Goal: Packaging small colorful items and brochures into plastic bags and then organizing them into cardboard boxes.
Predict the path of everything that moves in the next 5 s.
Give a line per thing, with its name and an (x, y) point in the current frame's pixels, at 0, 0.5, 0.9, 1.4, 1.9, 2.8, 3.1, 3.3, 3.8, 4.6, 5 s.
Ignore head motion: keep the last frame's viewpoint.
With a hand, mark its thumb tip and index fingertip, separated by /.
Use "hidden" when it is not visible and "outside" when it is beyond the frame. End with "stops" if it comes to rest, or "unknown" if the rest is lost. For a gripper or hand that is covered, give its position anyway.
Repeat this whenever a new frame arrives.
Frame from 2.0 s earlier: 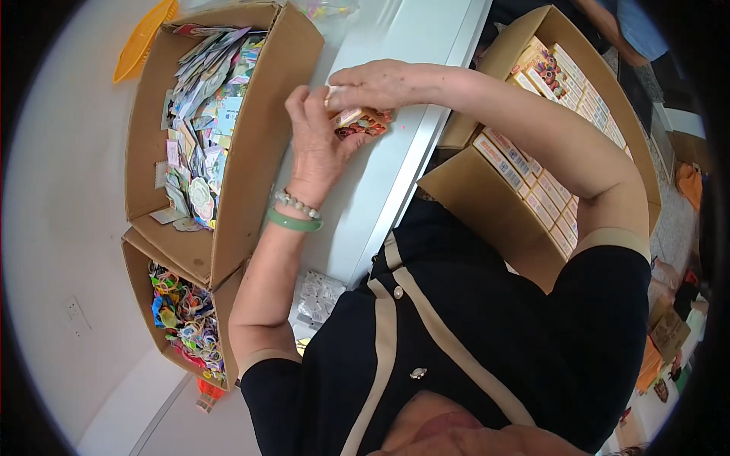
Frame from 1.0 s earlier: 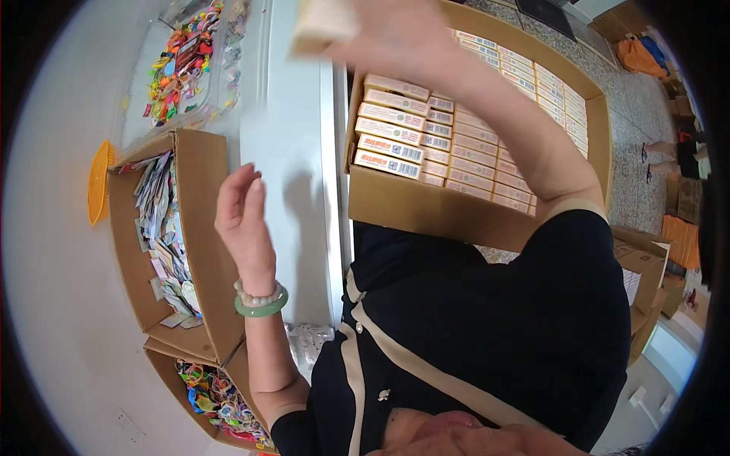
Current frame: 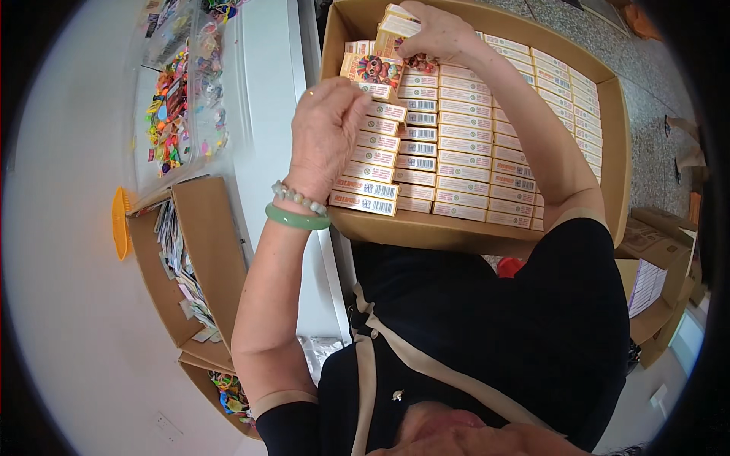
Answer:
small stack of closed orange boxes: (399, 34) (386, 45) (349, 52) (366, 50) (370, 52) (373, 62) (349, 55) (351, 64) (342, 64) (343, 66) (330, 66)
left hand: (358, 105)/(360, 80) (357, 79)/(349, 57) (318, 84)/(306, 61) (367, 82)/(347, 49) (378, 70)/(366, 39) (381, 66)/(361, 30) (340, 116)/(324, 81) (380, 201)/(351, 156) (401, 178)/(365, 140) (395, 179)/(377, 146) (387, 123)/(362, 86)
right hand: (405, 49)/(409, 21) (385, 53)/(391, 31) (348, 60)/(351, 29) (366, 38)/(359, 38) (420, 34)/(415, 20) (375, 32)/(367, 39) (367, 34)/(361, 42) (350, 36)/(363, 43) (347, 33)/(362, 41) (342, 39)/(352, 36) (332, 36)/(354, 37)

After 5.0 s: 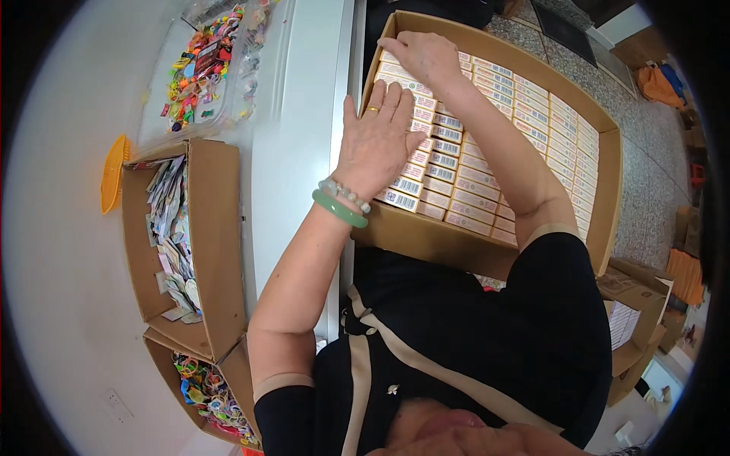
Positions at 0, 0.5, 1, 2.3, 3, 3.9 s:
small stack of closed orange boxes: (392, 62) (409, 56) stops
orange cartoon box with white flaps: hidden hidden hidden hidden (283, 446) (298, 415)
left hand: (421, 128)/(405, 90) (392, 138)/(382, 104) (302, 246)/(293, 229) (285, 331)/(276, 318) outside (297, 415)/(305, 418)
right hand: (385, 40)/(400, 47) (385, 40)/(396, 45) (396, 31)/(406, 31) (424, 157)/(429, 146) (271, 338)/(266, 342) (294, 369)/(290, 366)

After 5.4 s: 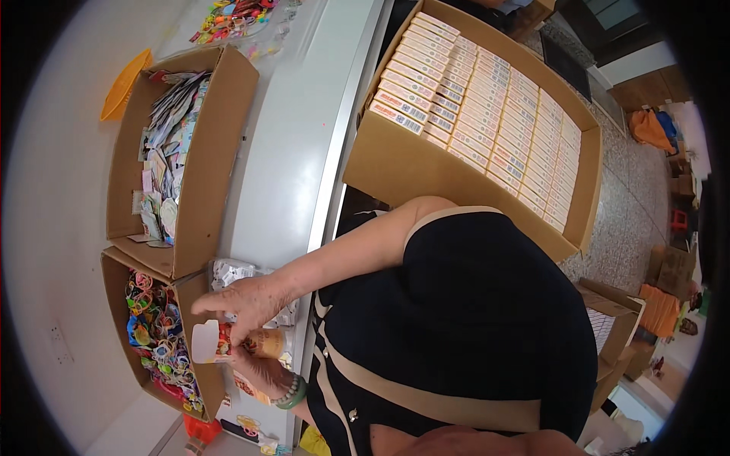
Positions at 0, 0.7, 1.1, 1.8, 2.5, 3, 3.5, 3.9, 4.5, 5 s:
orange cartoon box with white flaps: (237, 342) (245, 326) (266, 327) (264, 337) (269, 335) (259, 341) (252, 335) (218, 312) (229, 309) (226, 311)
round white paper card: (169, 217) (169, 217) (169, 217) (169, 217) (169, 217) (169, 217) (169, 217) (169, 217) (172, 198) (190, 257)
left hand: (229, 346)/(225, 322) (224, 340)/(223, 327) (253, 328)/(231, 326) (258, 332)/(250, 328) (261, 326)/(244, 314) (246, 331)/(234, 322) (229, 330)/(227, 326) (226, 315)/(214, 302) (234, 311)/(224, 298) (235, 315)/(228, 303)
right hand: (235, 343)/(217, 332) (229, 330)/(212, 318) (255, 306)/(247, 305) (263, 309)/(251, 309) (256, 309)/(252, 310) (252, 317)/(242, 319) (251, 302)/(234, 325) (195, 276)/(197, 264) (177, 197)/(165, 192) (200, 304)/(193, 318)

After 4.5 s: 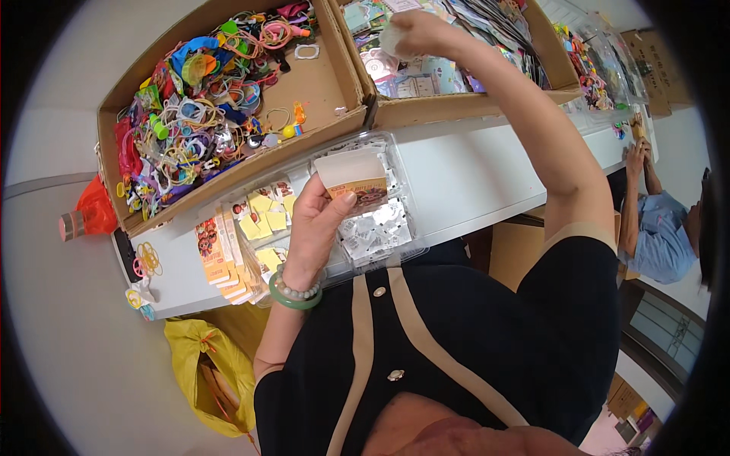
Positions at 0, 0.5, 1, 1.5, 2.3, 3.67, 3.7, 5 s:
orange cartoon box with white flaps: (358, 192) (360, 188) (314, 193) (328, 195) (310, 193) (333, 204) (334, 204) (315, 200)
round white paper card: (394, 41) (358, 96) (307, 188) (330, 187) hidden hidden hidden hidden
orange trinket on a cord loop: (295, 115) (295, 115) (295, 115) (296, 124) (296, 148) (334, 210) (336, 211) hidden
small yellow plastic toy: (289, 132) (289, 132) (289, 132) (288, 127) (286, 117) (308, 102) stops
left hand: (352, 195)/(351, 170) (351, 200)/(355, 182) (311, 207)/(313, 189) (319, 213)/(323, 203) (307, 209)/(310, 191) (340, 225)/(338, 200) (339, 224)/(336, 200) (314, 216)/(309, 190)
right hand: (403, 49)/(394, 29) (379, 163)/(352, 161) (314, 126)/(298, 117) (304, 125)/(289, 122) (306, 140)/(306, 122) (344, 214)/(347, 195) (342, 220)/(348, 199) (384, 161)/(379, 154)

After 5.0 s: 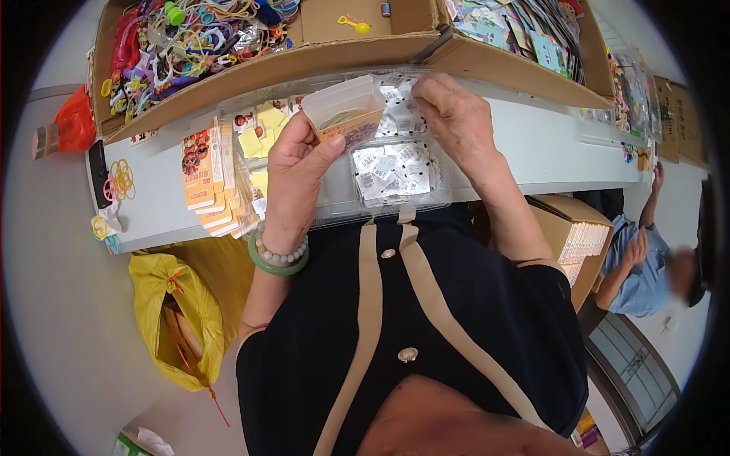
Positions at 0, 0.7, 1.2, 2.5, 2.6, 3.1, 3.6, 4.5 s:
orange cartoon box with white flaps: (348, 121) (350, 129) (374, 136) (226, 151) (225, 150) (218, 170) (225, 166) (306, 170)
yellow-backed sticker: hidden hidden hidden hidden hidden (292, 163) (305, 155) (327, 109)
left hand: (343, 138)/(342, 109) (344, 141)/(343, 116) (377, 153)/(377, 134) (207, 151)/(208, 138) (206, 151)/(205, 138) (205, 177)/(193, 160) (217, 173)/(209, 149) (292, 176)/(292, 160)
right hand: (422, 103)/(419, 95) (415, 103)/(417, 99) (416, 120)/(414, 111) (266, 185)/(267, 179) (265, 188)/(266, 182) (305, 175)/(310, 169) (315, 157)/(329, 154) (333, 116)/(336, 126)

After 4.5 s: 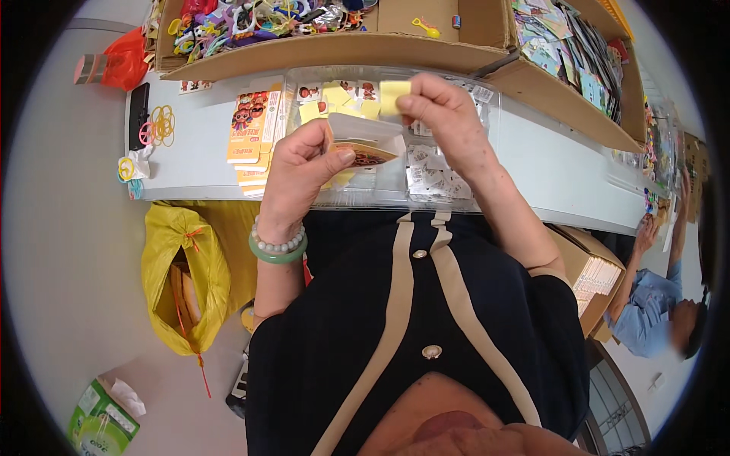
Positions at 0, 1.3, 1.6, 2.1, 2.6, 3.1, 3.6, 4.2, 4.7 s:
orange cartoon box with white flaps: (365, 148) (319, 152) (363, 122) (426, 135) (433, 202) (432, 225) (426, 214) stops
left hand: (350, 150)/(353, 135) (305, 152)/(306, 113) (354, 143)/(351, 105) (405, 137)/(419, 118) (412, 153)/(436, 159) (436, 213)/(442, 186) (432, 205)/(435, 154) (417, 187)/(420, 174) (421, 210)/(426, 168)
right hand: (399, 104)/(399, 115) (378, 129)/(371, 117) (403, 117)/(380, 104) (447, 136)/(415, 123) (448, 182)/(443, 145) (447, 200)/(438, 185) (456, 188)/(440, 175) (450, 192)/(438, 182) (441, 189)/(435, 181)

